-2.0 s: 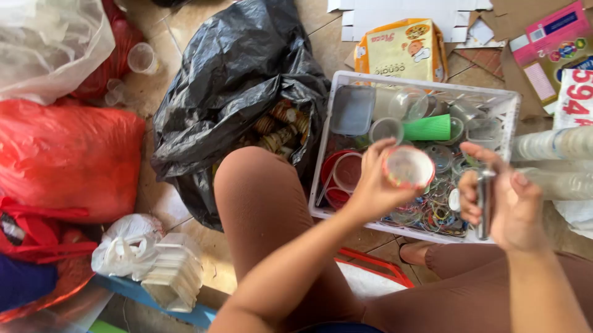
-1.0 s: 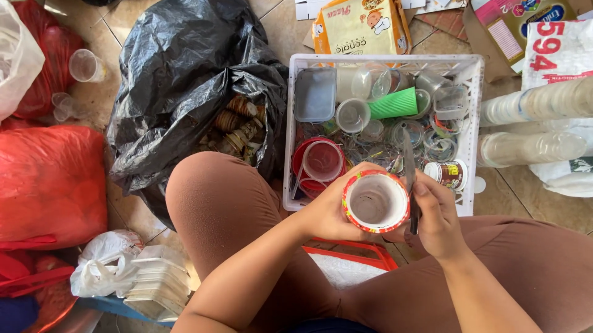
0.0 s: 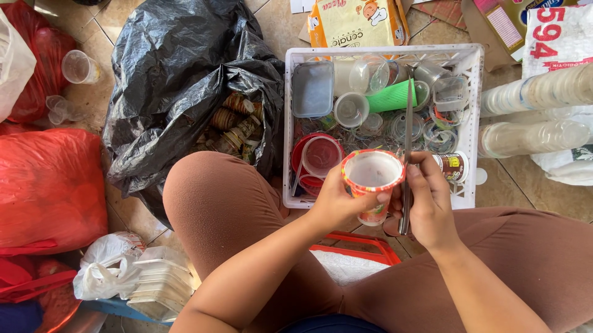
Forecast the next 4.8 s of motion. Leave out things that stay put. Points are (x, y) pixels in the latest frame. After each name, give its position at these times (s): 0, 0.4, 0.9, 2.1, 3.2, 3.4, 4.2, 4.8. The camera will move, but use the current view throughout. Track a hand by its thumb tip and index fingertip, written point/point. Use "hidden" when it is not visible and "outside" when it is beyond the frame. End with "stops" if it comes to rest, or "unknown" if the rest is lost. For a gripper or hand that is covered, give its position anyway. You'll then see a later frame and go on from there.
red printed plastic drink cup: (372, 185) (365, 179) (376, 185) (369, 175) (382, 184) (375, 178) (389, 185) (390, 185)
metal knife: (408, 157) (392, 162) (412, 156) (405, 168) (418, 159) (406, 163) (426, 174) (428, 170)
left hand: (387, 202)/(380, 164) (356, 158)/(370, 155) (389, 191)/(388, 167) (376, 203)/(372, 155) (382, 190)/(386, 163) (371, 175)/(378, 152) (397, 223)/(399, 176) (404, 211)/(393, 162)
right hand: (415, 167)/(400, 168) (400, 172)/(386, 174) (416, 162)/(400, 168) (407, 181)/(394, 185) (419, 169)/(409, 172) (411, 171)/(399, 175) (443, 171)/(416, 187) (434, 168)/(418, 189)

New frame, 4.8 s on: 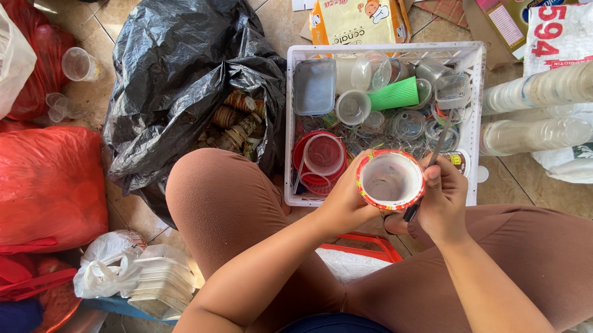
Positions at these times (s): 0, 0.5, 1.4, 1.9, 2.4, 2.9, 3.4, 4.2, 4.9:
red printed plastic drink cup: (390, 181) (390, 183) (383, 181) (383, 178) (383, 176) (372, 170) (385, 178) (369, 168) (379, 178)
metal knife: (429, 166) (440, 159) (429, 156) (429, 164) (423, 165) (429, 164) (430, 164) (403, 170) (423, 159)
left hand: (405, 207)/(393, 158) (400, 195)/(382, 155) (398, 200)/(379, 146) (399, 217)/(388, 146) (396, 216)/(389, 154) (383, 200)/(381, 147) (393, 214)/(394, 152) (372, 184)/(376, 146) (381, 197)/(388, 164)
right hand: (435, 164)/(418, 185) (439, 162)/(423, 184) (468, 154)/(427, 157) (435, 167)/(427, 169) (428, 170)/(418, 174) (435, 169)/(423, 173) (430, 170)/(425, 175) (409, 178)/(400, 184) (428, 165)/(419, 169)

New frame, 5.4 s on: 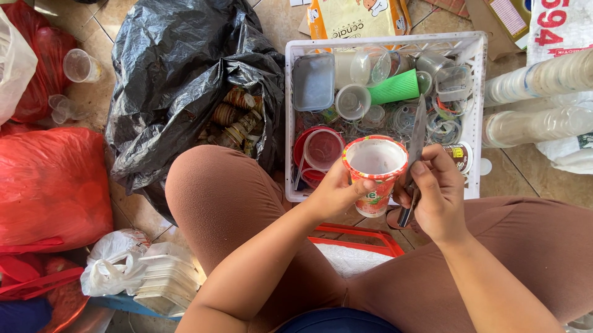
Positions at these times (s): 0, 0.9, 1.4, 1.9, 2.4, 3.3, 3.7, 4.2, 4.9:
red printed plastic drink cup: (373, 174) (374, 176) (372, 174) (375, 173) (373, 171) (369, 164) (376, 167) (369, 161) (366, 157)
metal knife: (414, 159) (419, 157) (411, 159) (416, 154) (411, 156) (399, 157) (415, 151) (402, 160) (395, 162)
left hand: (375, 187)/(381, 157) (382, 188)/(388, 154) (376, 180)/(380, 154) (390, 187)/(388, 153) (390, 180)/(384, 152) (367, 162)/(366, 136) (388, 176)/(373, 145) (376, 168)/(364, 139) (385, 162)/(356, 138)
right hand: (419, 163)/(409, 168) (423, 163)/(413, 165) (415, 166)/(404, 170) (422, 160)/(412, 165) (414, 160)/(403, 168) (404, 157)/(396, 170) (423, 149)/(414, 156) (407, 159)/(398, 167) (399, 166)/(392, 170)

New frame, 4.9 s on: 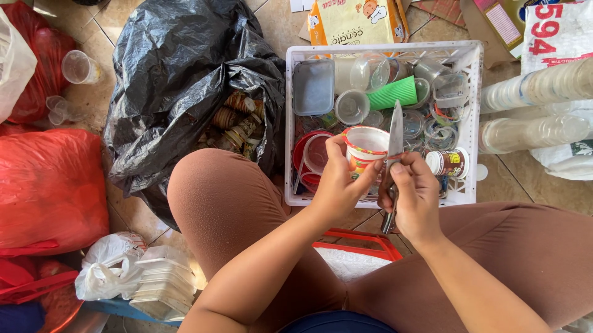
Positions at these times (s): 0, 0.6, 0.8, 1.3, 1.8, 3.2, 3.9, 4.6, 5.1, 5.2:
metal knife: (394, 164) (403, 158) (404, 158) (401, 158) (405, 155) (392, 171) (407, 169) (408, 162) (408, 157) (409, 156)
left hand: (384, 163)/(355, 140) (383, 170)/(352, 132) (369, 165)/(351, 134) (370, 167)/(344, 133) (376, 169)/(351, 136) (381, 173)/(346, 136) (378, 198)/(342, 147) (382, 187)/(348, 141) (379, 174)/(351, 138) (378, 173)/(351, 140)
right hand: (398, 167)/(391, 172) (408, 157)/(400, 161) (406, 157)/(401, 161) (406, 158)/(401, 164) (413, 152)/(406, 159) (400, 154)/(394, 154) (406, 177)/(392, 180) (407, 169)/(396, 177) (408, 163)/(399, 177) (409, 158)/(399, 171)

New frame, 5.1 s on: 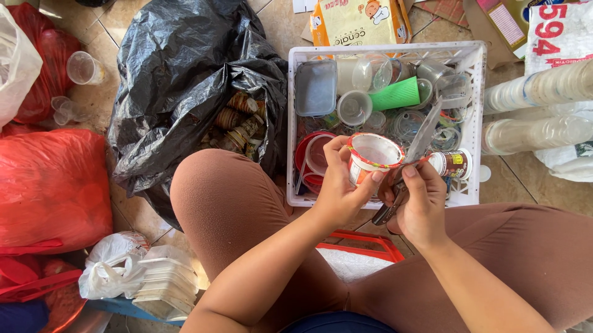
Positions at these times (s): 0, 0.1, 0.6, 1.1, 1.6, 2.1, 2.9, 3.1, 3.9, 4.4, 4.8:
red printed plastic drink cup: (372, 162) (373, 163) (371, 164) (368, 163) (366, 159) (364, 158) (366, 158) (366, 158) (366, 162) (360, 160) (361, 159)
metal knife: (410, 159) (410, 158) (404, 162) (399, 160) (400, 157) (397, 161) (397, 160) (399, 158) (397, 155) (394, 158) (394, 158)
left hand: (381, 175)/(353, 139) (379, 175)/(352, 141) (378, 169)/(353, 142) (380, 168)/(352, 142) (378, 164)/(349, 138) (377, 162)/(346, 136) (380, 161)/(348, 137) (381, 164)/(348, 138) (371, 161)/(351, 136) (361, 154)/(341, 132) (362, 154)/(341, 131)
right hand: (410, 165)/(400, 179) (411, 160)/(401, 173) (405, 165)/(398, 180) (401, 161)/(391, 171) (402, 155)/(397, 169) (397, 159)/(391, 172) (397, 159)/(389, 169) (401, 157)/(394, 165) (402, 149)/(395, 163) (396, 152)/(392, 165) (395, 153)/(391, 164)

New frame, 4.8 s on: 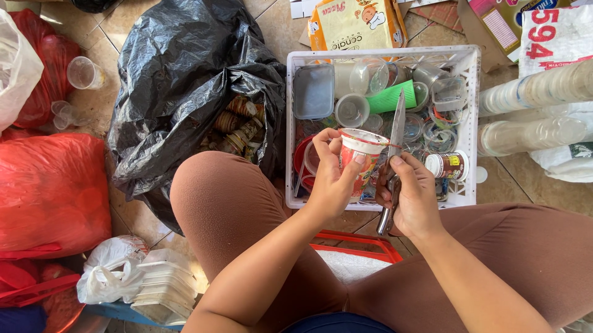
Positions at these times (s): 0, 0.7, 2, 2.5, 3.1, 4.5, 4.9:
left hand: (362, 157)/(341, 134) (371, 161)/(348, 137) (360, 151)/(342, 132) (363, 155)/(344, 135) (367, 161)/(348, 138) (372, 165)/(349, 144) (368, 160)/(345, 137)

